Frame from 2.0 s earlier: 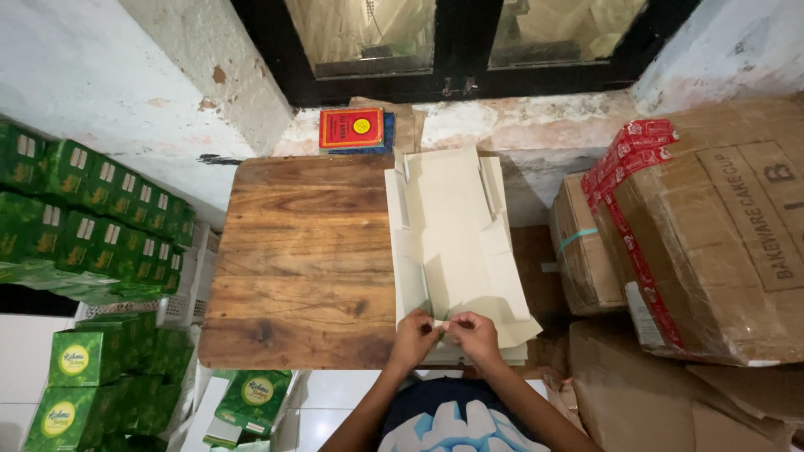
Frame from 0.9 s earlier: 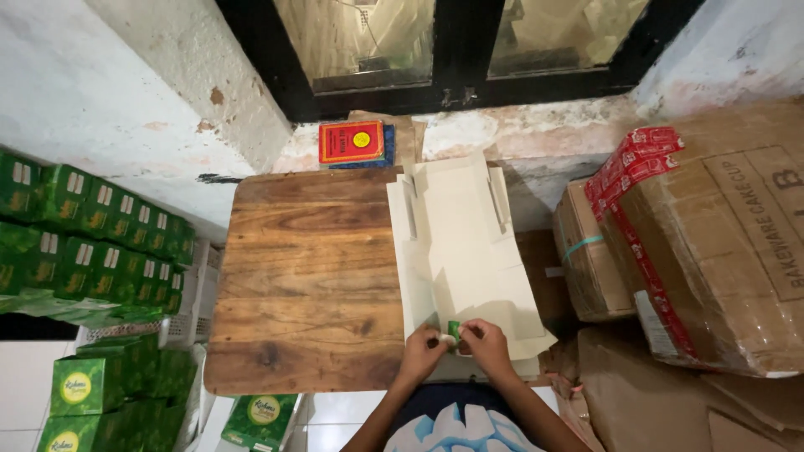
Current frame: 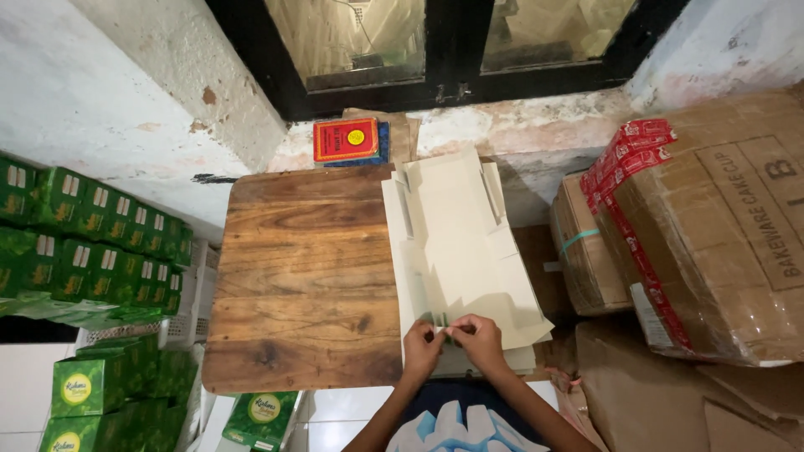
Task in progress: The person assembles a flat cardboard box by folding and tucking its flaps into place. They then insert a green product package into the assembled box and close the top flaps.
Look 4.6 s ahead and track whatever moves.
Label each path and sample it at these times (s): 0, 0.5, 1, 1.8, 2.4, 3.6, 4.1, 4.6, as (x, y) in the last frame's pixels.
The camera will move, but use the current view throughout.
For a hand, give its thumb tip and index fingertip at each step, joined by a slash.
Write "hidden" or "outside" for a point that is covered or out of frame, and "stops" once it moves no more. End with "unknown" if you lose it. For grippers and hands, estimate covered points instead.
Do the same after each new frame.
cream and green folding cardboard box: (461, 261) (461, 264) (462, 263) (462, 264) (459, 266) (471, 287) (469, 290) (495, 289)
left hand: (444, 332)/(436, 342) (446, 334)/(441, 344) (446, 334)/(443, 340) (456, 342)/(444, 334) (443, 337)/(439, 331) (425, 290)/(432, 286) (426, 275)/(423, 269) (443, 285)/(444, 279)
right hand: (449, 333)/(452, 330) (455, 334)/(455, 333) (456, 333)/(457, 330) (455, 334)/(451, 332) (448, 333)/(444, 332) (435, 305)/(441, 291) (440, 309)/(443, 312) (448, 286)/(455, 282)

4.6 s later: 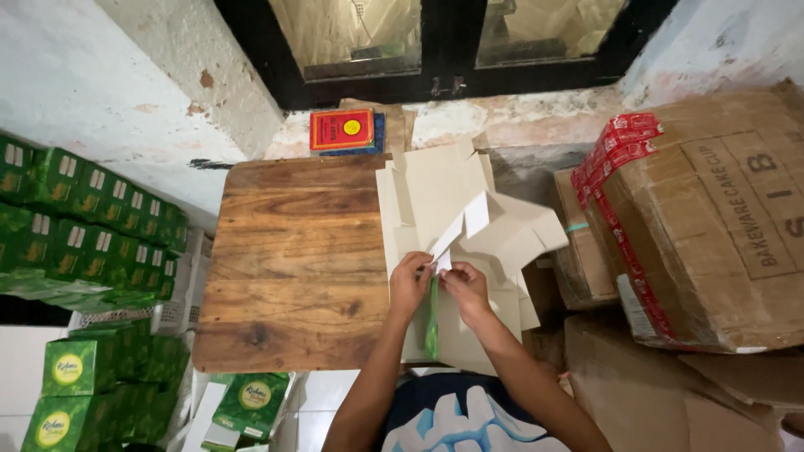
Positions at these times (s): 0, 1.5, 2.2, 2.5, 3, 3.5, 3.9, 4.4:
left hand: (434, 268)/(434, 262) (439, 282)/(436, 280) (433, 282)/(434, 276) (434, 284)/(435, 272) (428, 274)/(428, 270) (434, 279)/(434, 273) (440, 285)/(436, 277) (434, 292)/(432, 279)
right hand: (439, 270)/(445, 266) (439, 277)/(444, 279) (439, 276)/(441, 277) (439, 275)/(441, 275) (435, 273)/(437, 273) (442, 281)/(440, 276) (442, 284)/(445, 272) (439, 285)/(440, 283)

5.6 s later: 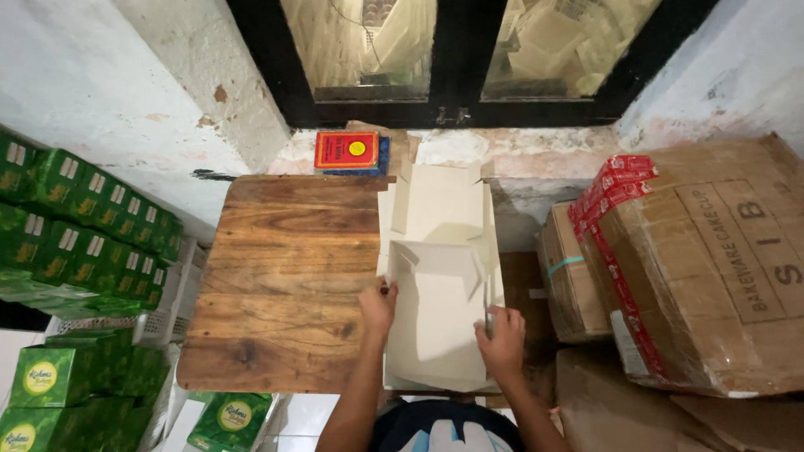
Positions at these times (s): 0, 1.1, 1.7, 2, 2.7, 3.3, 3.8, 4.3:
left hand: (394, 288)/(389, 282) (465, 379)/(460, 377) (454, 363)/(450, 365) (457, 366)/(452, 361) (465, 363)/(460, 357) (461, 352)/(462, 347) stops
right hand: (478, 327)/(489, 310) (473, 347)/(473, 349) (467, 362)/(471, 358) (469, 368)/(471, 358) (467, 363)/(468, 357) (472, 359)/(472, 351) (472, 359)/(470, 361) (472, 360)/(466, 359)

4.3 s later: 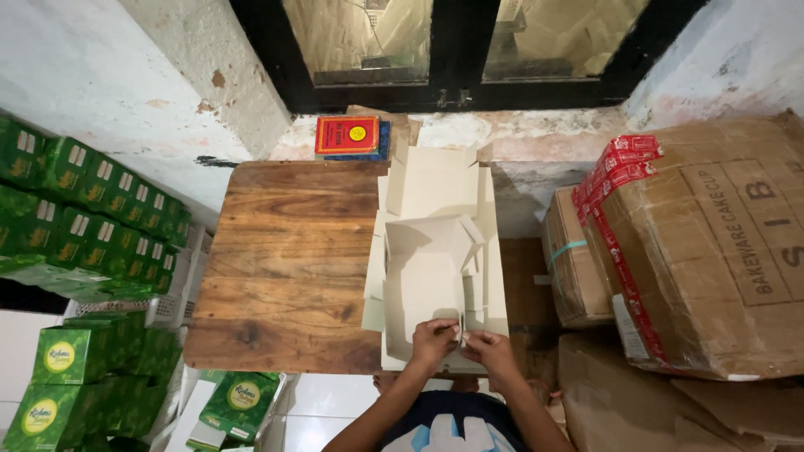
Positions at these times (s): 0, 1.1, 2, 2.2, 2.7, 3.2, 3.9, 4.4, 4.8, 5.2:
cream and green folding cardboard box: (430, 286) (439, 296) (437, 309) (436, 310) (431, 312) (428, 307) stops
left hand: (456, 330)/(458, 326) (467, 320)/(470, 332) (459, 287)/(459, 273) (462, 285)/(459, 276) (454, 280)/(451, 273) (467, 294)/(458, 283) (463, 299)/(457, 294) (448, 311)/(460, 288) (450, 296)/(451, 298) (456, 300)/(457, 293)
right hand: (469, 338)/(464, 337) (477, 319)/(488, 300) (475, 311)/(480, 305) (472, 311)/(475, 302) (472, 308)/(476, 300) (473, 311)/(478, 295) (455, 323)/(458, 317) (474, 306)/(475, 295) (466, 312)/(466, 303) (466, 300)/(470, 298)

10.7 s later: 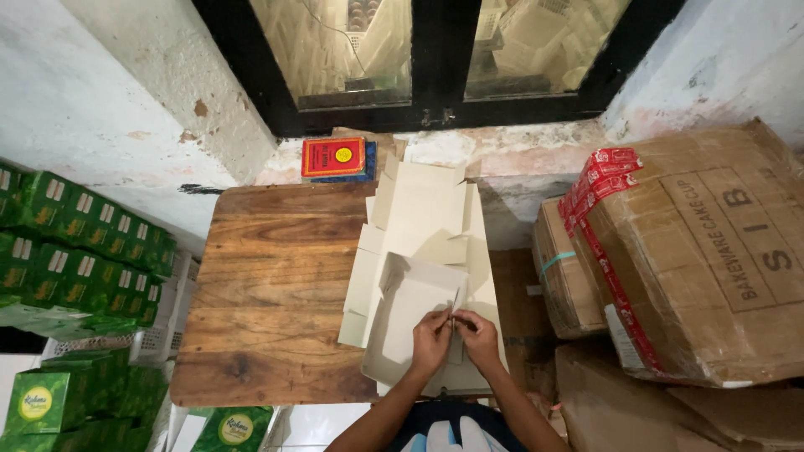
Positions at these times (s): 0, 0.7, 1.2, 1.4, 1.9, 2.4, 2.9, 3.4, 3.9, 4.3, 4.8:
left hand: (448, 326)/(451, 308) (446, 316)/(450, 303) (460, 280)/(456, 274) (450, 281)/(454, 284) (454, 305)/(454, 305) (461, 308)/(458, 311) (463, 309)/(458, 302) (458, 306)/(459, 301) (463, 309)/(460, 303) (458, 309)/(458, 306) (456, 307)/(459, 304)
right hand: (458, 326)/(454, 313) (451, 316)/(467, 290) (454, 306)/(457, 283) (476, 297)/(469, 277) (466, 296)/(466, 289) (467, 301)/(466, 296) (462, 300)/(467, 300) (462, 301)/(468, 302) (468, 298)/(474, 300) (462, 303)/(468, 301) (462, 298)/(467, 299)

